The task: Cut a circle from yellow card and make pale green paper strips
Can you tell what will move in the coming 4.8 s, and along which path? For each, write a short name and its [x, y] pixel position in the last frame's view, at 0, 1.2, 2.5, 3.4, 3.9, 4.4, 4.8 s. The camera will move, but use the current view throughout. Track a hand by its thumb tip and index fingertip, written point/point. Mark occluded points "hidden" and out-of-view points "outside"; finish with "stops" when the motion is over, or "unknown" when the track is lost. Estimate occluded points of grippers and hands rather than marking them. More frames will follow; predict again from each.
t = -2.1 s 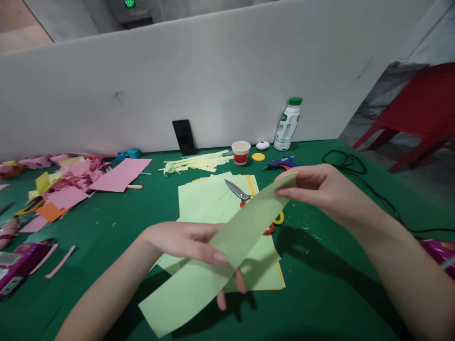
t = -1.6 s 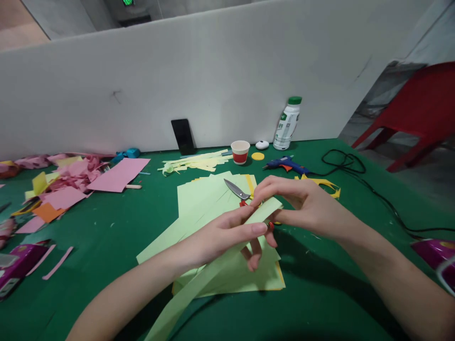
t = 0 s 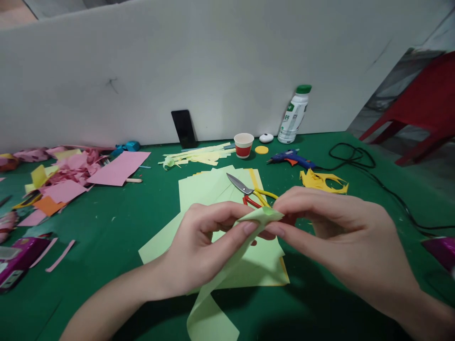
pale green paper strip: [222, 272] [220, 278] [227, 282] [218, 261] [219, 254] [221, 275] [210, 271]
left hand: [256, 225]/[279, 221] [267, 240]/[291, 258] [255, 225]/[272, 236] [255, 206]/[259, 222] [254, 203]/[259, 223] [272, 237]/[269, 268] [265, 235]/[262, 263]
right hand: [262, 225]/[273, 233] [280, 231]/[279, 250] [264, 225]/[264, 232] [260, 198]/[278, 210] [262, 203]/[280, 208] [256, 234]/[263, 240] [282, 205]/[289, 214]

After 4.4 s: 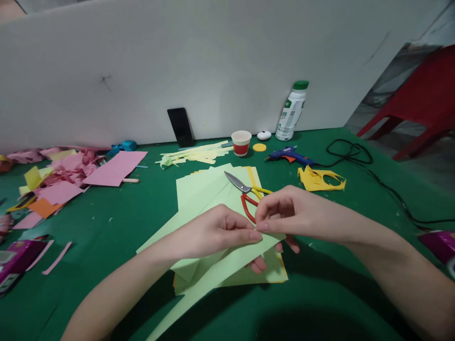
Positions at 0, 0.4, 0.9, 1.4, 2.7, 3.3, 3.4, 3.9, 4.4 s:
pale green paper strip: [217, 275] [206, 271] [219, 266] [241, 270] [275, 247] [252, 227] [253, 227] [256, 222] [242, 214]
left hand: [268, 235]/[266, 266] [261, 234]/[259, 262] [268, 234]/[271, 252] [268, 248]/[282, 280] [250, 247]/[269, 275] [269, 245]/[281, 255] [269, 239]/[280, 255] [267, 242]/[269, 259] [259, 234]/[274, 246]
right hand: [252, 232]/[260, 239] [279, 203]/[286, 211] [256, 226]/[270, 239] [283, 211]/[295, 219] [299, 220]/[293, 224] [251, 196]/[252, 198] [254, 192]/[255, 194] [260, 183]/[263, 185] [243, 209]/[263, 223]

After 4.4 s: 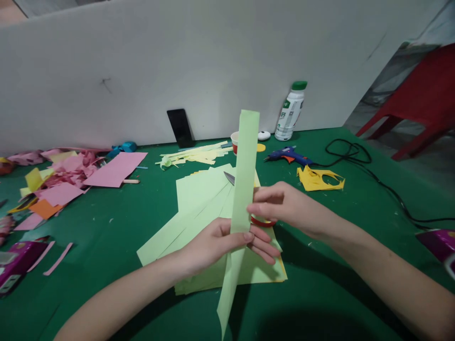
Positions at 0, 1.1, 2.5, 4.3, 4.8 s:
pale green paper strip: [241, 213] [283, 166] [265, 172] hidden [255, 222]
left hand: [258, 233]/[273, 244] [269, 246]/[289, 281] [220, 197]/[231, 171] [228, 190]/[235, 191] [247, 219]/[252, 226]
right hand: [242, 208]/[262, 222] [280, 163]/[307, 180] [251, 180]/[262, 204] unknown

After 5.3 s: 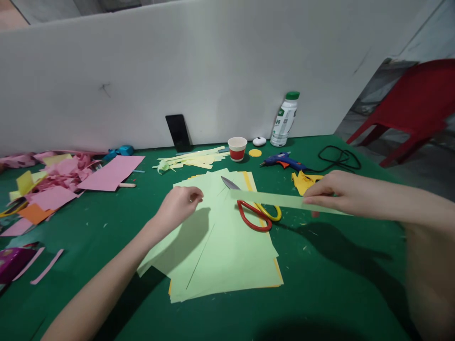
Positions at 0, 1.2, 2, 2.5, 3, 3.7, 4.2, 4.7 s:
pale green paper strip: hidden [269, 205] [246, 223] [257, 215] [263, 216] [248, 227] [255, 217] [252, 217]
left hand: [200, 197]/[206, 201] [217, 200]/[223, 205] [238, 226]/[240, 229] [217, 201]/[221, 207] [200, 191]/[206, 194] [241, 230]/[246, 230] [225, 208]/[229, 212] [222, 198]/[224, 192]

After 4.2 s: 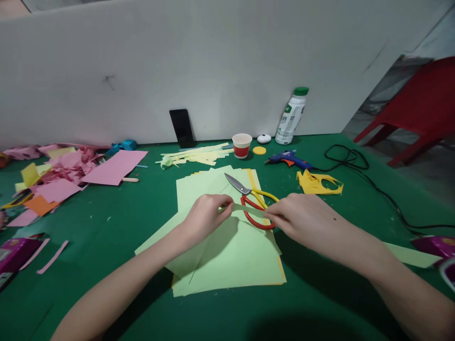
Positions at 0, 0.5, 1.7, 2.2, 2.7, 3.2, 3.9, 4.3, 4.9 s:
pale green paper strip: [260, 214] [258, 215] [233, 209] [174, 212] [168, 228] [178, 225] [172, 229] [168, 237] [163, 248]
left hand: [229, 205]/[234, 209] [227, 194]/[229, 188] [230, 214]/[220, 226] [237, 219]/[235, 209] [224, 214]/[225, 223] [224, 213]/[229, 212] [232, 224]/[231, 234] unknown
right hand: [271, 212]/[286, 232] [268, 213]/[276, 228] [267, 191]/[260, 197] [251, 210]/[244, 216] [264, 190]/[258, 197] [274, 184]/[265, 182] [249, 215]/[245, 222] [290, 168]/[287, 175] [252, 220]/[259, 231]

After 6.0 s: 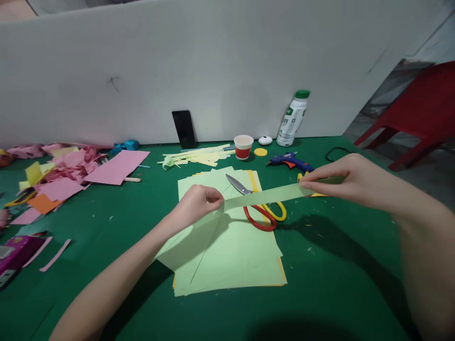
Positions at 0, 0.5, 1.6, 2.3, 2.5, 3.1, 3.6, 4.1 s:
pale green paper strip: [242, 201] [301, 184] [258, 190] [255, 194] [238, 184] [246, 197] [240, 206] [239, 215]
left hand: [219, 202]/[224, 207] [191, 182]/[208, 179] [254, 215]/[254, 212] [233, 209]/[227, 222] [211, 190]/[217, 194] [240, 214]/[238, 189] [235, 216]/[243, 196] [235, 219]/[245, 208]
right hand: [301, 185]/[301, 191] [328, 176]/[328, 179] [237, 204]/[234, 192] [274, 165]/[274, 166] [279, 161]/[289, 171] [244, 209]/[231, 212] [247, 212]/[255, 218] [264, 205]/[258, 189]

